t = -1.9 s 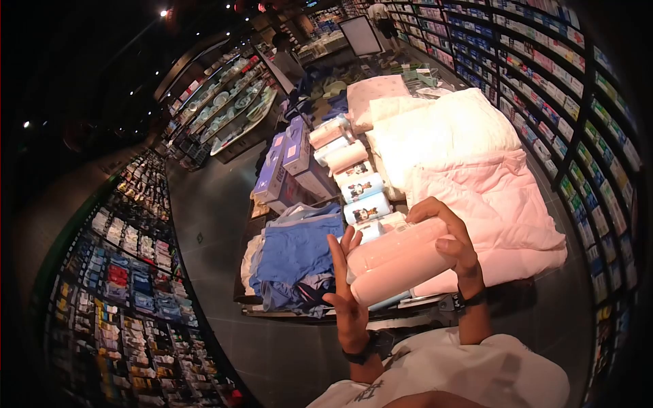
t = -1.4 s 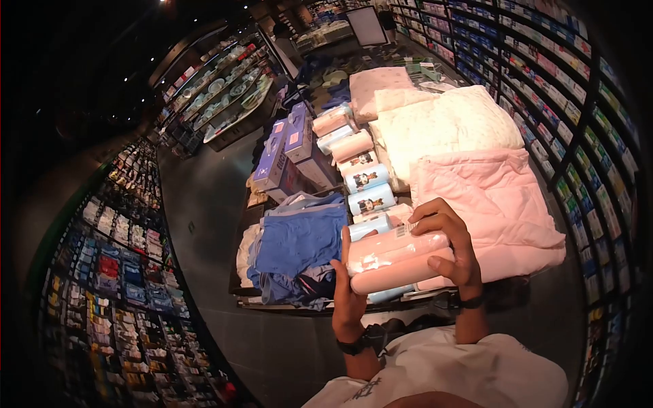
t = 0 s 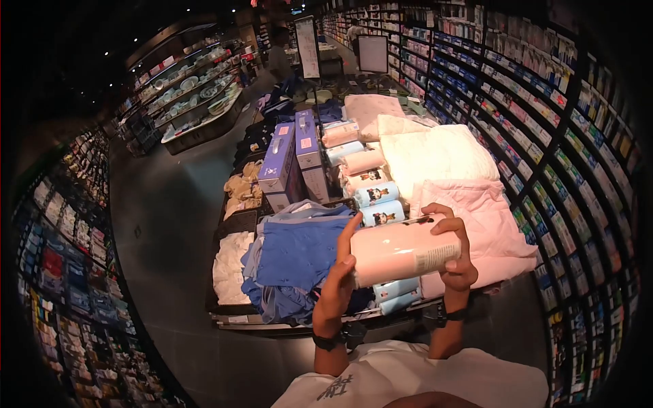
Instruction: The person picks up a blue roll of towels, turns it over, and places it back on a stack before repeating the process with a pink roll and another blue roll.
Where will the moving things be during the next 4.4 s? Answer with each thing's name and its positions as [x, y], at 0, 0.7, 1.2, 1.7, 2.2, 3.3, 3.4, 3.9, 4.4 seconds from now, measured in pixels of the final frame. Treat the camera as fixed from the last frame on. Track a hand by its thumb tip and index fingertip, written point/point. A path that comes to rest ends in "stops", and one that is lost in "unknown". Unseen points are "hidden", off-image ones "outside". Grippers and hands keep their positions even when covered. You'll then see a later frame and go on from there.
pink towel roll with cartoon print: [404, 250] [419, 282] [429, 284] [474, 262] [497, 236] [483, 247] [479, 250] [453, 276] [442, 299]
left hand: [349, 254]/[358, 218] [420, 308]/[398, 263] [355, 244]/[401, 238] [452, 248]/[452, 234] [472, 209]/[467, 206] [455, 235]/[461, 231] [449, 239]/[455, 235] [430, 264]/[435, 254] [420, 280]/[435, 279]
right hand: [451, 266]/[431, 230] [446, 237]/[419, 241] [491, 273]/[451, 273] [510, 245]/[477, 234] [514, 226]/[496, 223] [501, 227]/[485, 230] [497, 229]/[482, 235] [473, 255]/[454, 258] [466, 283]/[446, 287]

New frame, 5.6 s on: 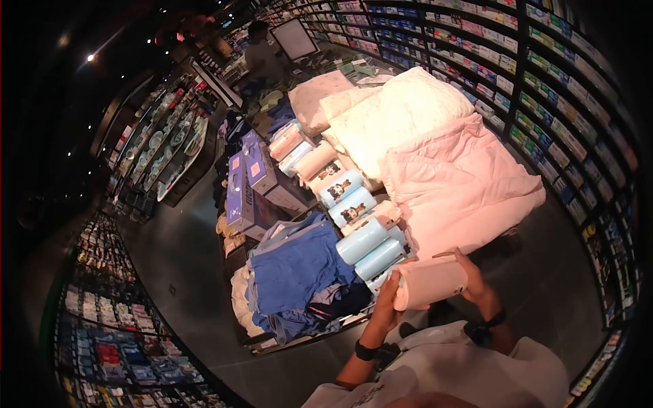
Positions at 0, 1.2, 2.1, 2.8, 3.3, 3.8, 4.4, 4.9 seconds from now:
pink towel roll with cartoon print: [431, 280] [466, 199] [472, 197] [477, 207] [500, 199] [520, 236] [519, 274] [518, 298]
left hand: [393, 270]/[413, 262] [452, 199]/[439, 186] [447, 185]/[444, 179] [432, 187]/[461, 196] [466, 191]/[470, 185] [520, 236]/[505, 209] [468, 245]/[493, 250] [495, 271]/[502, 275]
right hand: [458, 248]/[436, 257] [487, 170]/[467, 177] [486, 174]/[477, 180] [503, 208]/[496, 194] [525, 185]/[501, 178] [536, 202]/[516, 214] [552, 275]/[543, 255] [547, 310]/[538, 282]

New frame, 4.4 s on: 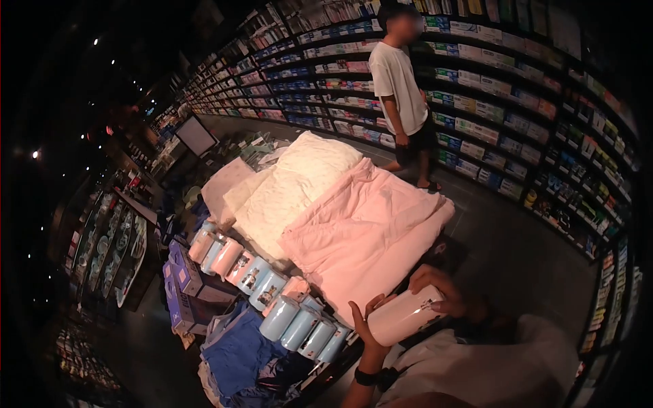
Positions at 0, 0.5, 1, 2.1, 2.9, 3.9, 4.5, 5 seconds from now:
pink towel roll with cartoon print: [405, 314] [409, 336] [404, 351] [401, 344] [405, 313] [309, 336] [258, 302] [268, 292]
left hand: [348, 304]/[383, 296] [378, 320]/[399, 315] [407, 375]/[385, 354] [360, 343]/[383, 328] [373, 337]/[380, 323] [293, 380]/[301, 364] [243, 352]/[227, 354] [250, 348]/[244, 351]
right hand: [433, 308]/[417, 293] [435, 344]/[417, 320] [401, 295]/[381, 323] [422, 348]/[402, 340] [412, 283]/[386, 290] [313, 322]/[308, 315] [259, 295]/[265, 281] [300, 273]/[312, 270]

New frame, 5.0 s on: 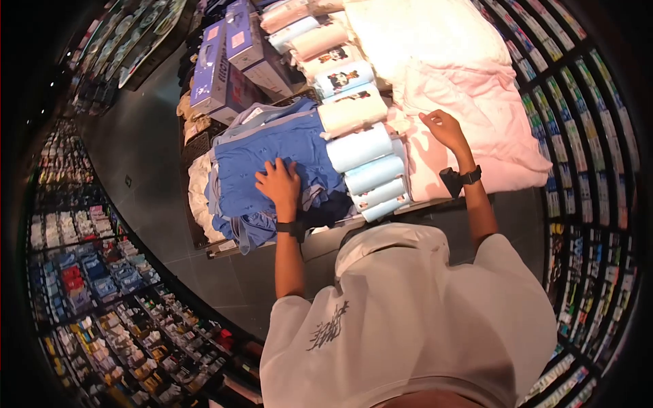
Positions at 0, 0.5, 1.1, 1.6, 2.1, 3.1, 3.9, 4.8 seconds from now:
light blue towel roll with cartoon print: [359, 147] [367, 145] [369, 159] [376, 200] [398, 222] [475, 264] [479, 339] outside
left hand: [291, 164]/[279, 165] [380, 160]/[356, 125] [367, 175]/[344, 148] [382, 230]/[356, 194] [402, 259]/[406, 235] [480, 292]/[473, 260] [461, 356]/[449, 328] outside
right hand: [420, 116]/[427, 119] [376, 152]/[386, 127] [379, 170]/[389, 147] [408, 158]/[378, 171] [401, 166]/[379, 184] [468, 200]/[452, 223] [512, 269]/[479, 306] [460, 381]/[423, 395]

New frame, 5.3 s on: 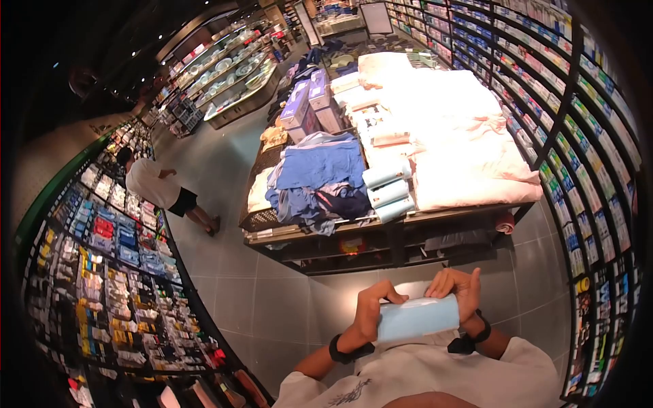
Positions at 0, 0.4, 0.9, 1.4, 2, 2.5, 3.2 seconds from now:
light blue towel roll with cartoon print: [417, 319] [449, 280] [465, 215] [455, 192] [440, 186] [438, 198] [449, 205]
left hand: [369, 298]/[398, 302] [389, 271]/[426, 273] [426, 183]/[444, 202] [432, 188]/[438, 195] [417, 182]/[411, 179] [420, 193]/[412, 189] [412, 197]/[414, 195]
right hand: [482, 268]/[440, 299] [522, 247]/[473, 269] [494, 174]/[480, 196] [478, 162]/[464, 169] [457, 172]/[445, 166] [452, 176]/[438, 177] [478, 200]/[458, 188]

